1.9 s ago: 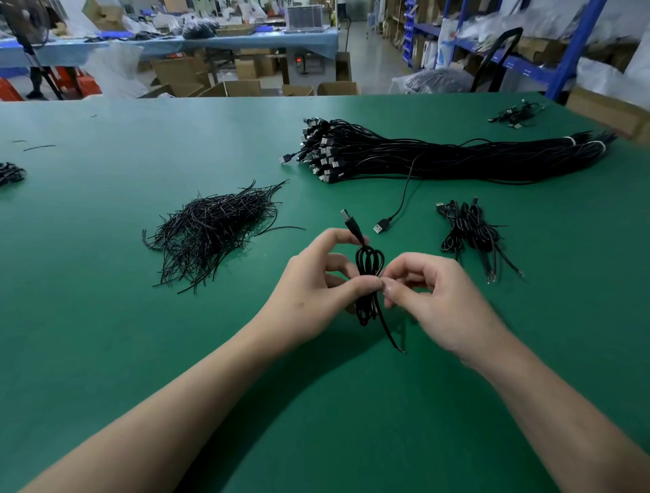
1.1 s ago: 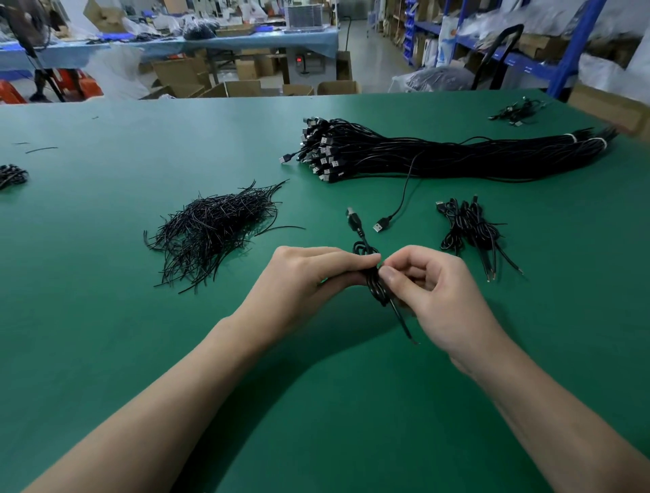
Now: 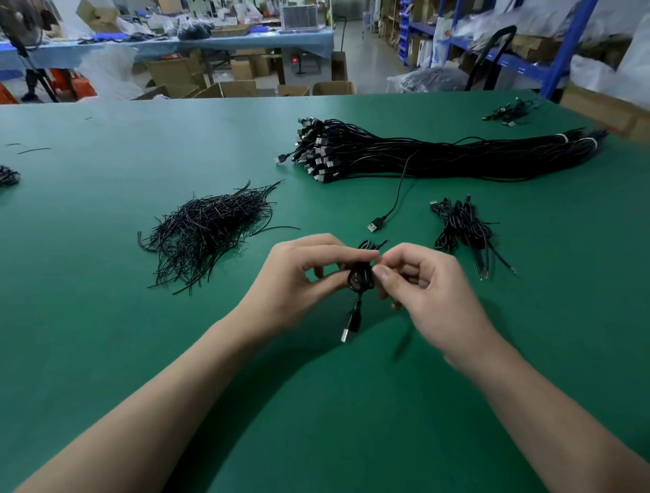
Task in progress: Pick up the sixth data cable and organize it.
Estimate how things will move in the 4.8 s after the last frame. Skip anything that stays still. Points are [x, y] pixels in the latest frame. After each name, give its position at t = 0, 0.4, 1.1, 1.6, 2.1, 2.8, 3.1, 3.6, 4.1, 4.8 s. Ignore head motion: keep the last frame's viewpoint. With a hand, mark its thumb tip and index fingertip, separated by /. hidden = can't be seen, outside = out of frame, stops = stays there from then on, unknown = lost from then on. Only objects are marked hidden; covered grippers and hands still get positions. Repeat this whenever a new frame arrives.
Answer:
left hand: [359, 270]/[372, 249] [364, 260]/[362, 251] [362, 270]/[362, 262] [351, 254]/[369, 248] [354, 276]/[361, 266] [351, 270]/[378, 252] [360, 273]/[360, 267] [363, 261]/[354, 250] [359, 285]/[377, 264] [365, 269]/[362, 278]
right hand: [374, 268]/[375, 277] [373, 271]/[377, 280] [374, 270]/[375, 281] [380, 265]/[385, 274] [367, 280]/[367, 288] [380, 266]/[379, 277] [370, 273]/[374, 285] [370, 277]/[378, 287] [378, 271]/[378, 280] [374, 276]/[378, 286]

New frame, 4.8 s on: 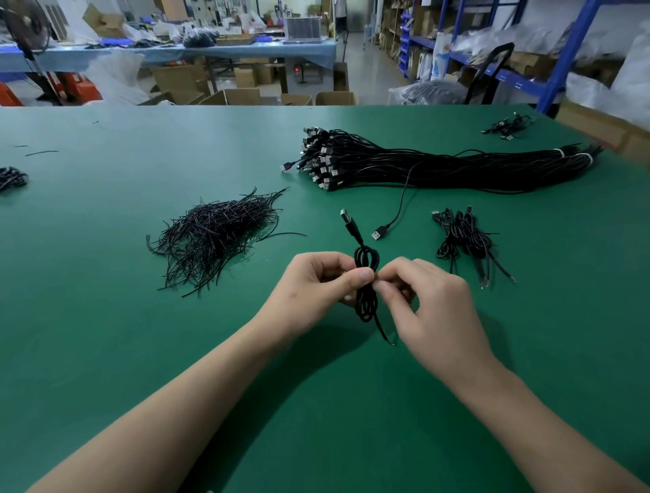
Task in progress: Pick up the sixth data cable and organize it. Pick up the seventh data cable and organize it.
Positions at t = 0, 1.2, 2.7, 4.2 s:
coiled black USB cable: [366, 282] [352, 270] [442, 227] [468, 233]
black USB cable: [402, 199] [402, 199] [402, 199] [394, 165]
left hand: [371, 274]/[367, 283] [353, 265]/[353, 269] [356, 261]/[367, 258] [378, 186]/[378, 191]
right hand: [379, 281]/[384, 291] [391, 276]/[390, 276] [427, 239]/[446, 240] [393, 262]/[398, 265]

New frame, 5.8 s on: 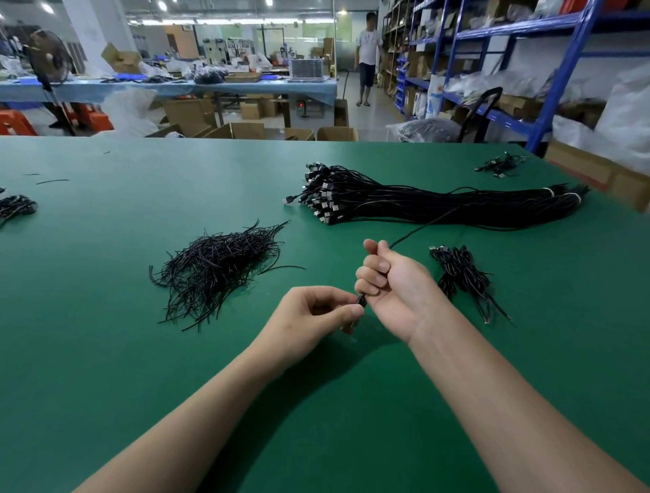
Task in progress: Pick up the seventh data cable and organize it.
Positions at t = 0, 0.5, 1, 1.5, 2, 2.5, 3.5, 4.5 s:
black USB cable: [396, 243] [377, 240] [371, 222] [395, 271] [390, 292] [403, 273] [378, 302] [406, 281]
left hand: [364, 307]/[362, 309] [326, 271]/[335, 240] [344, 241]/[352, 244] [369, 289]/[374, 285] [378, 274]/[377, 269] [373, 279]/[391, 270] [371, 293]/[360, 292] [385, 323]/[387, 324]
right hand: [378, 244]/[364, 247] [360, 236]/[350, 246] [366, 224]/[358, 252] [390, 219]/[371, 233] [379, 268]/[362, 317] [429, 221]/[405, 239] [370, 271]/[359, 326] [402, 251]/[380, 258]

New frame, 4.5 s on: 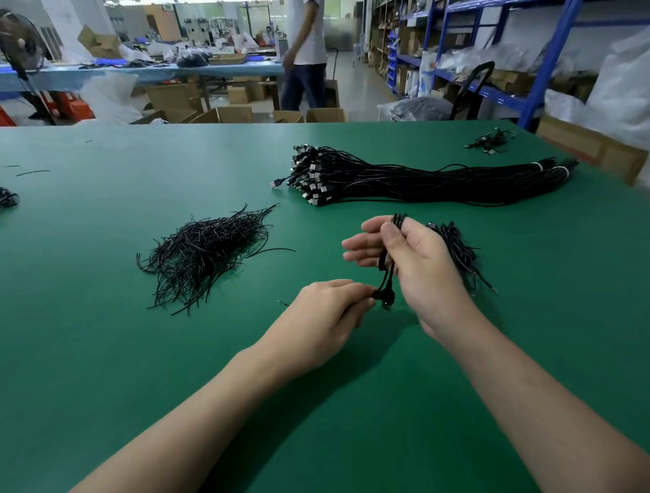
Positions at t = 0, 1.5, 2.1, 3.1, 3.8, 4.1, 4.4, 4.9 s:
black USB cable: [388, 254] [354, 300] [365, 316] [352, 309] [360, 316] [361, 313] [357, 314] [340, 259]
left hand: [371, 298]/[374, 299] [347, 285]/[335, 287] [345, 278]/[338, 283] [345, 304]/[338, 294] [350, 311]/[334, 324] [354, 307]/[341, 324] [353, 315]/[341, 329] [327, 262]/[330, 288]
right hand: [386, 226]/[364, 234] [351, 292]/[345, 306] [363, 291]/[340, 331] [345, 309]/[368, 311] [351, 322]/[356, 329] [357, 318]/[362, 335] [354, 313]/[364, 319] [380, 260]/[365, 261]

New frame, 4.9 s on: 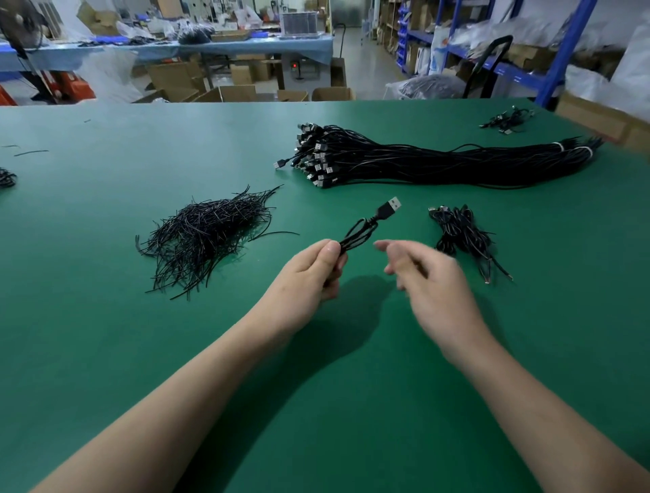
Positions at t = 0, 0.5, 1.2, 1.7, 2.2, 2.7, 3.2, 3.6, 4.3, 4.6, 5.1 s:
black USB cable: [347, 242] [374, 264] [372, 278] [366, 280] [374, 288] [373, 289] [367, 272] [364, 271] [366, 260] [355, 264] [351, 263]
black twist tie: [279, 232] [279, 232] [285, 231] hidden hidden hidden [370, 263] [358, 279] [363, 276] [366, 253] [364, 259]
left hand: [334, 245]/[337, 273] [372, 259]/[370, 293] [276, 228]/[278, 227] [331, 245]/[332, 255] [353, 276]/[362, 282] [350, 283]/[359, 280] [351, 280]/[356, 282] [353, 278]/[359, 280] [362, 275]/[361, 267] [362, 277]/[345, 266] [358, 273]/[346, 232]
right hand: [391, 243]/[374, 244] [375, 249]/[359, 265] [368, 260]/[358, 283] [357, 271]/[355, 292] [364, 274]/[364, 298] [366, 272]/[369, 300] [369, 272]/[368, 295] [368, 274]/[375, 295] [368, 264]/[368, 287] [359, 276]/[356, 294] [352, 275]/[333, 284]

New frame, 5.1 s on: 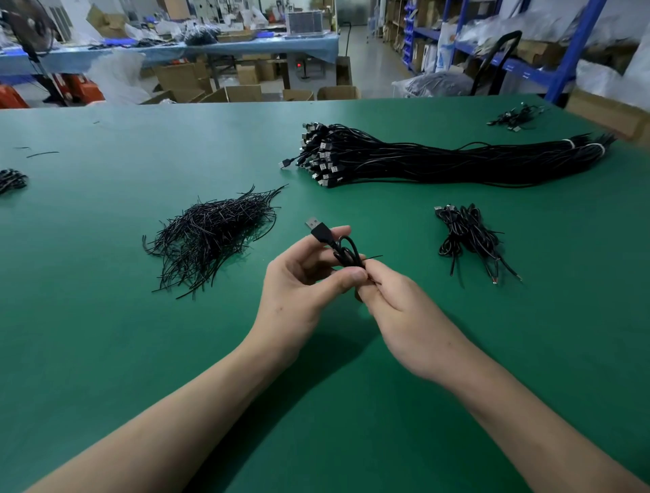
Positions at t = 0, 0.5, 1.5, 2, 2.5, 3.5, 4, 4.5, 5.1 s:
black twist tie: [369, 259] [372, 277] [359, 257] [365, 267] [366, 258] [371, 250] [371, 265] [374, 267] [364, 260]
left hand: [363, 272]/[351, 232] [362, 274]/[365, 251] [346, 259]/[351, 247] [355, 269]/[357, 252] [358, 266]/[358, 272] [361, 271]/[362, 276] [358, 283]/[361, 275] [364, 276]/[372, 266] [354, 261]/[357, 271]
right hand: [357, 275]/[338, 284] [354, 281]/[350, 301] [368, 264]/[340, 295] [362, 276]/[361, 299] [363, 266]/[364, 292] [370, 264]/[373, 292] [367, 271]/[369, 297] [358, 275]/[338, 280] [360, 280]/[345, 283]

